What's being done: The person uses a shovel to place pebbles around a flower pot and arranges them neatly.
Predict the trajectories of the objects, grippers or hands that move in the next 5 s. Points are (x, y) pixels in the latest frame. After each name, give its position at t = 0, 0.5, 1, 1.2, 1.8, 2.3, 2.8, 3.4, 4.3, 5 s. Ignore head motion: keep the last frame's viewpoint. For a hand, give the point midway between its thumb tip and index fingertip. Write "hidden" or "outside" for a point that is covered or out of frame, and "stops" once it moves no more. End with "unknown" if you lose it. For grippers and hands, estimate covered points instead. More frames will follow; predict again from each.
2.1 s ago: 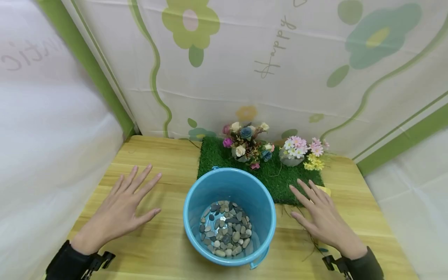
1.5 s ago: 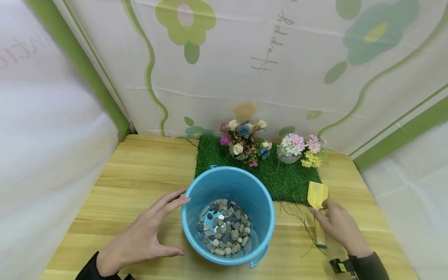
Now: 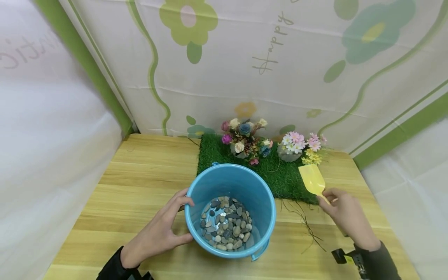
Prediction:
yellow shovel with wooden handle: (317, 190) (303, 175) (275, 184) (265, 185) (252, 192) (241, 193) (235, 196) (229, 202) (227, 202) (224, 202)
right hand: (321, 199) (311, 188) (281, 195) (273, 195) (259, 200) (248, 195) (241, 196) (235, 202) (234, 205) (232, 208)

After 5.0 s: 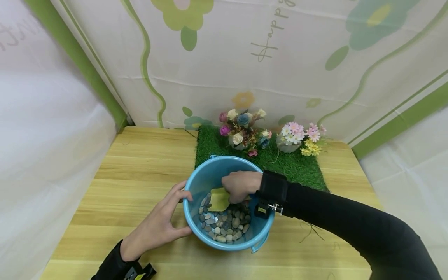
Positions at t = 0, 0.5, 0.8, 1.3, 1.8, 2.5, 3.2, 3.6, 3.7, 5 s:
yellow shovel with wooden handle: (224, 198) (222, 199) (222, 200) (221, 202) (222, 203) (220, 209) (225, 207) (227, 207) (229, 206) (241, 202)
round gray pebble: hidden hidden hidden hidden hidden (204, 215) (204, 216) (205, 216) (205, 215) (212, 208)
right hand: (232, 202) (232, 205) (231, 206) (232, 206) (232, 206) (230, 205) (234, 208) (233, 206) (234, 205) (249, 199)

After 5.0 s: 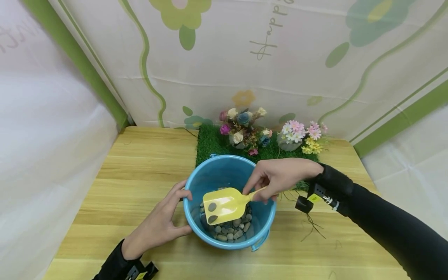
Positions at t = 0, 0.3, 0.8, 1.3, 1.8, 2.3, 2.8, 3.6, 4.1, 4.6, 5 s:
yellow shovel with wooden handle: (241, 201) (250, 192) (279, 174) (311, 168) (323, 172) (327, 176) (326, 177) (324, 173) (330, 173) (334, 175) (321, 169)
round gray pebble: (212, 207) (221, 195) (252, 168) (287, 156) (303, 159) (308, 163) (308, 165) (302, 166) stops
dark oval pebble: (212, 219) (220, 206) (250, 178) (284, 162) (300, 163) (304, 166) (304, 168) (300, 169) stops
right hand: (249, 198) (260, 191) (291, 176) (324, 172) (336, 176) (337, 180) (334, 180) (330, 177) (337, 176) (342, 177) (335, 172)

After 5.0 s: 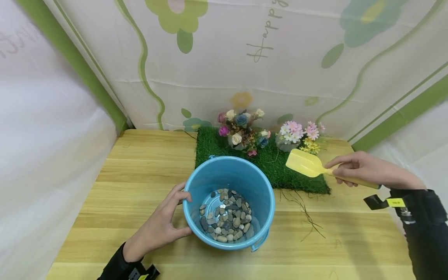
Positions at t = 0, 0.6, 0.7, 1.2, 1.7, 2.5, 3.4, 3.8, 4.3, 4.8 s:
yellow shovel with wooden handle: (319, 169) (286, 163) (280, 164) (252, 174) (235, 188) (228, 194) (227, 204) (224, 206) stops
right hand: (333, 171) (303, 165) (296, 165) (262, 175) (240, 187) (234, 191) (236, 202) (235, 205) (234, 208) (231, 208)

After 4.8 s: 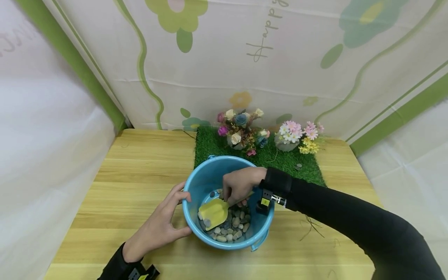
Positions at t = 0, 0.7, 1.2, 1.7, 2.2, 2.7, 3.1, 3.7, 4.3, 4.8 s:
yellow shovel with wooden handle: (223, 208) (224, 208) (225, 206) (231, 203) (247, 186) (273, 167) (297, 161) (318, 168) (317, 172) (318, 172)
light gray pebble: (206, 222) (203, 223) (202, 223) (203, 220) (216, 199) (242, 170) (269, 158) (293, 161) (294, 167) (295, 168)
right hand: (230, 208) (228, 206) (230, 204) (238, 198) (257, 184) (287, 167) (312, 164) (330, 172) (327, 174) (326, 176)

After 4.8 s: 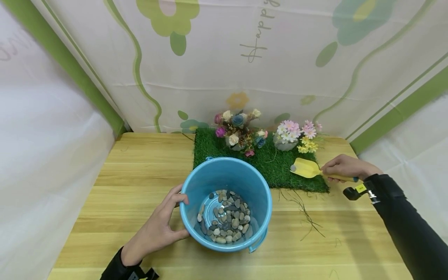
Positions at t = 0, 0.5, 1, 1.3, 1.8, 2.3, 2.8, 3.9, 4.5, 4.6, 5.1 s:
yellow shovel with wooden handle: (316, 171) (319, 170) (322, 165) (308, 160) (270, 164) (250, 179) (240, 192) (219, 210) (220, 210) (220, 210) (221, 206)
right hand: (324, 175) (325, 171) (333, 165) (324, 160) (285, 165) (257, 179) (246, 192) (227, 206) (230, 207) (230, 207) (229, 202)

